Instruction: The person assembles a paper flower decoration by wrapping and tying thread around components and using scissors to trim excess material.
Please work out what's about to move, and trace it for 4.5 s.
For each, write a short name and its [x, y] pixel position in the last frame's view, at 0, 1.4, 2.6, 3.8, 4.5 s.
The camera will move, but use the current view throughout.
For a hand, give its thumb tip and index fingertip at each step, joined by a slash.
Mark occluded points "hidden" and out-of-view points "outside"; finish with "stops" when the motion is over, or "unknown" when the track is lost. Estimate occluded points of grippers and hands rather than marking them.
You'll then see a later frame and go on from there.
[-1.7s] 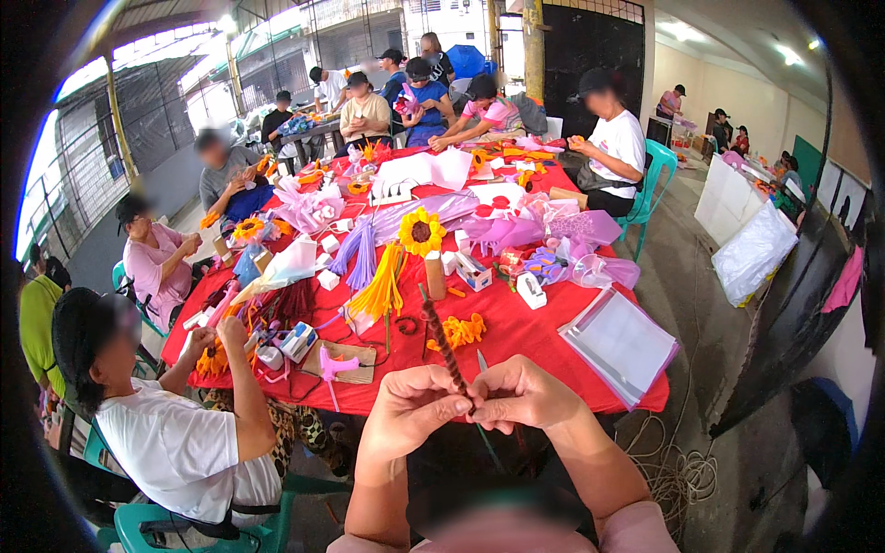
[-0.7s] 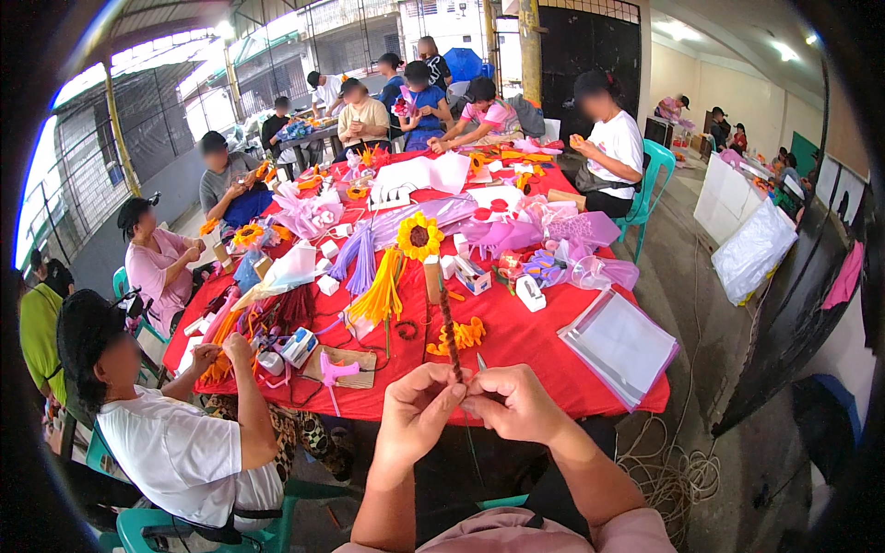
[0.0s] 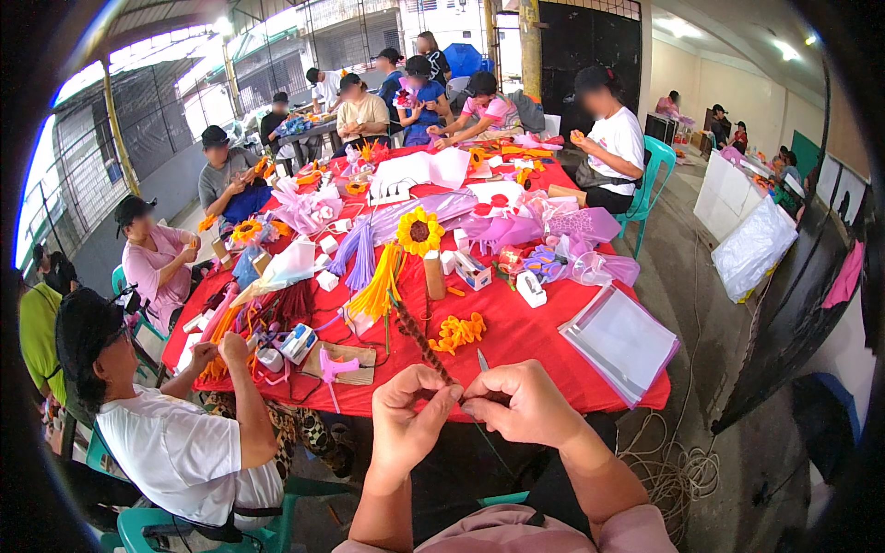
left hand: [455, 390]/[446, 391] [454, 375]/[446, 383] [456, 372]/[447, 381] [457, 375]/[448, 381] [466, 401]/[455, 400]

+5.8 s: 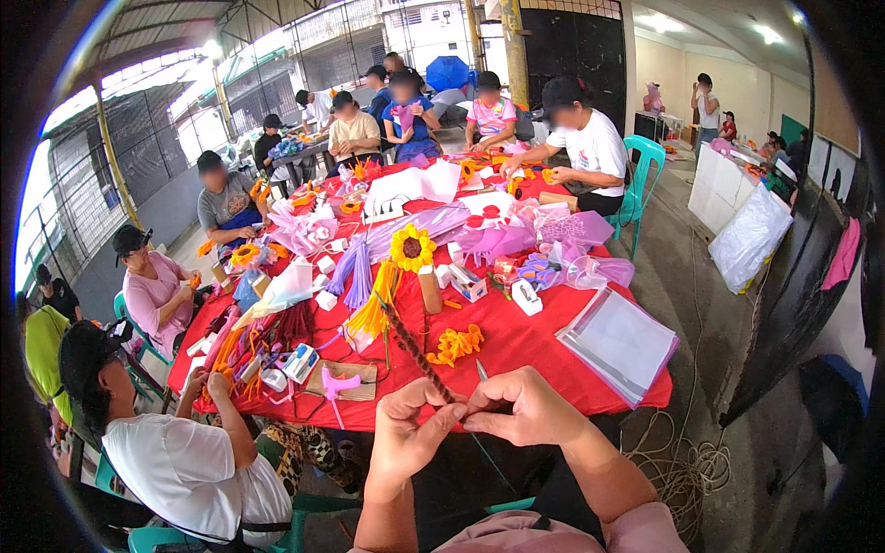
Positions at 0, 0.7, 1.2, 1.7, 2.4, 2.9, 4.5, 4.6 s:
right hand: [469, 426]/[475, 420] [466, 407]/[468, 403] [468, 427]/[471, 421] [465, 406]/[473, 404] [465, 427]/[470, 418] [465, 420]/[474, 416] [468, 429]/[474, 421] [468, 429]/[474, 422]

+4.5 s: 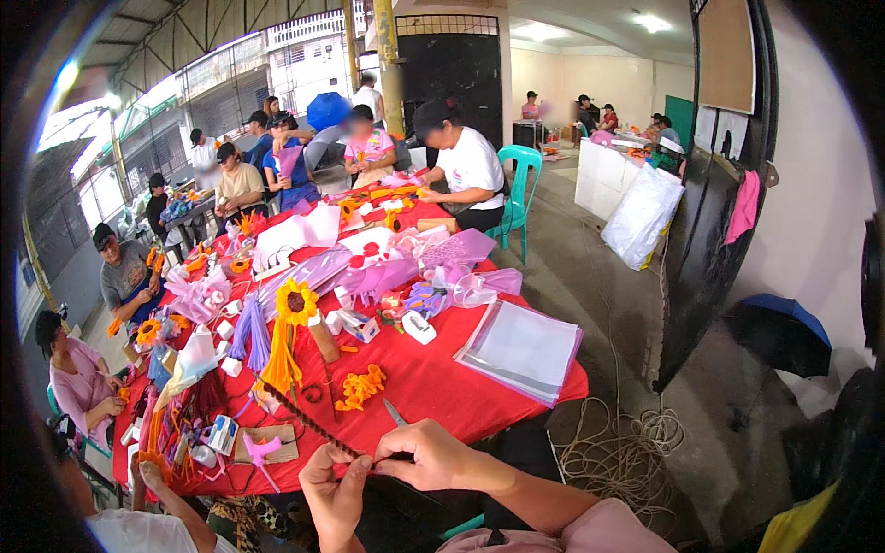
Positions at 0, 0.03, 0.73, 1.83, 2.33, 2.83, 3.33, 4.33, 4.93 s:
green wire stem wrapped in brown pipe cleaner: [339, 444] [338, 445] [338, 453] [348, 453] [367, 432] [355, 444] [361, 437] [333, 447] [343, 460]
left hand: [366, 458]/[355, 464] [366, 457]/[354, 464] [379, 475]/[372, 473] [394, 478]/[386, 471] [382, 444]/[378, 447] [389, 462]/[380, 458] [372, 453]/[369, 459] [373, 458]/[366, 467] [390, 488]/[386, 483]
right hand: [380, 470]/[384, 461] [380, 470]/[384, 462] [391, 482]/[400, 476] [401, 482]/[404, 473] [394, 451]/[402, 448] [397, 469]/[402, 470] [389, 469]/[398, 463] [390, 466]/[400, 461] [401, 494]/[406, 495]

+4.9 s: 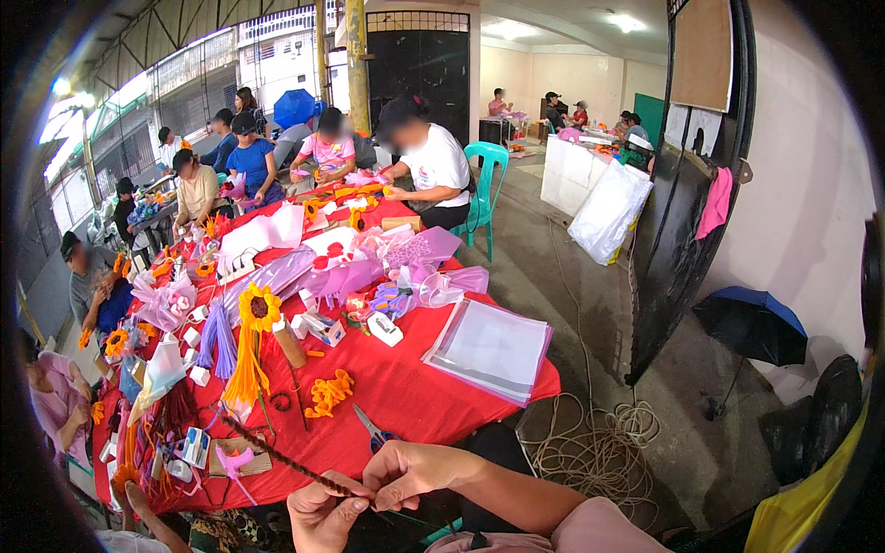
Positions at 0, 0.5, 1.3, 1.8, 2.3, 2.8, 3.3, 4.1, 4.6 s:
green wire stem wrapped in brown pipe cleaner: [314, 476] [308, 459] [306, 467] [309, 451] [321, 463] [323, 441] [329, 444] [320, 431] [325, 435]
left hand: [364, 502]/[360, 497] [342, 469]/[336, 479] [354, 488]/[347, 488] [342, 465]/[334, 478] [361, 486]/[352, 488] [352, 459]/[347, 461] [368, 481]/[363, 480] [352, 454]/[350, 460] [345, 462]/[348, 465]
right hand: [376, 508]/[382, 508] [363, 479]/[372, 473] [367, 496]/[374, 493] [361, 474]/[369, 469] [371, 494]/[380, 495] [367, 465]/[374, 461] [378, 487]/[383, 487] [366, 464]/[368, 461] [365, 472]/[370, 473]

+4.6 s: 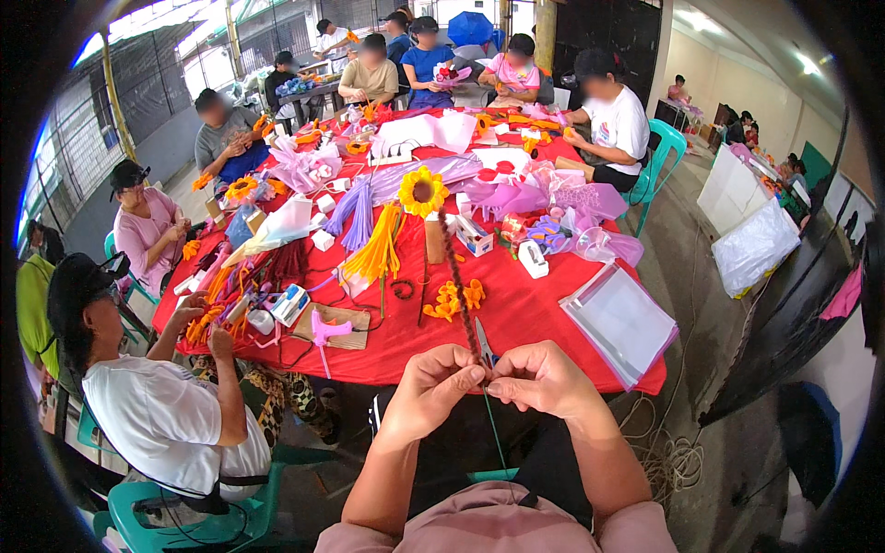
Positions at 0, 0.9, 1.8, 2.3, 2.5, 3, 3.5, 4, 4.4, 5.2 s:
green wire stem wrapped in brown pipe cleaner: [470, 336] [462, 327] [460, 325] [458, 323] [459, 324] [458, 325] [459, 324] [463, 321] [457, 305] [452, 325]
left hand: [479, 371]/[478, 375] [483, 358]/[483, 363] [486, 355]/[481, 362] [485, 352]/[480, 359] [487, 352]/[482, 360] [480, 347]/[467, 354] [476, 366]/[478, 364] [482, 354]/[482, 355] [483, 346]/[472, 350] [482, 374]/[477, 374]
right hand: [491, 388]/[494, 392] [503, 374]/[505, 377] [497, 369]/[502, 370] [501, 362]/[509, 364] [501, 365]/[509, 366] [491, 367]/[502, 368] [494, 386]/[495, 382] [486, 373]/[496, 375] [498, 364]/[507, 365] [486, 390]/[490, 387]

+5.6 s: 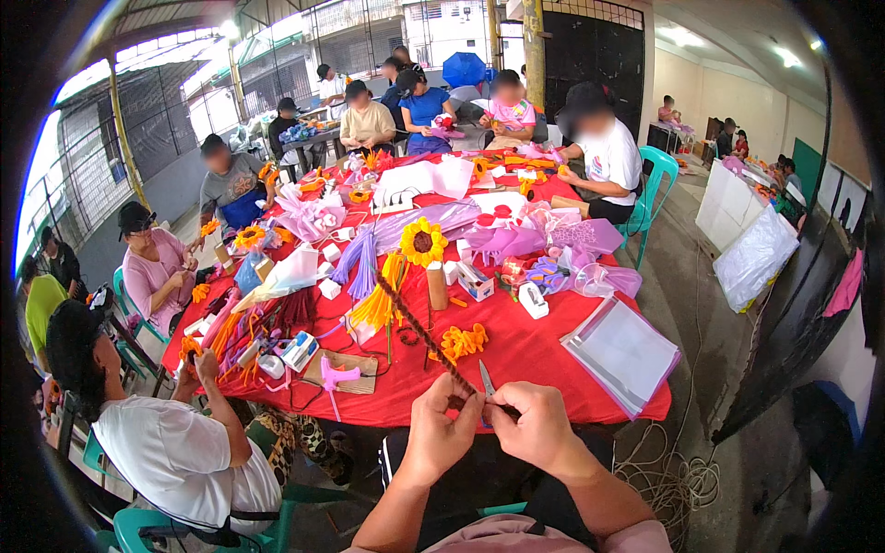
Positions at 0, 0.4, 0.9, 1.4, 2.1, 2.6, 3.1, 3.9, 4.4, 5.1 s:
green wire stem wrapped in brown pipe cleaner: [448, 365] [455, 371] [444, 380] [448, 371] [444, 373] [465, 370] [445, 369] [449, 375] [436, 360] [439, 375]
left hand: [477, 396]/[471, 399] [486, 421]/[489, 412] [480, 418]/[477, 416] [481, 409]/[474, 412] [476, 418]/[469, 416] [485, 422]/[485, 424] [475, 413]/[475, 415] [484, 436]/[488, 433] [474, 405]/[464, 410] [485, 441]/[484, 432]
right hand: [489, 409]/[496, 404] [489, 427]/[496, 431] [484, 426]/[491, 428] [485, 423]/[495, 420] [483, 426]/[487, 419] [490, 437]/[496, 436] [487, 424]/[490, 423] [494, 448]/[493, 449] [487, 423]/[494, 420] [494, 453]/[498, 457]

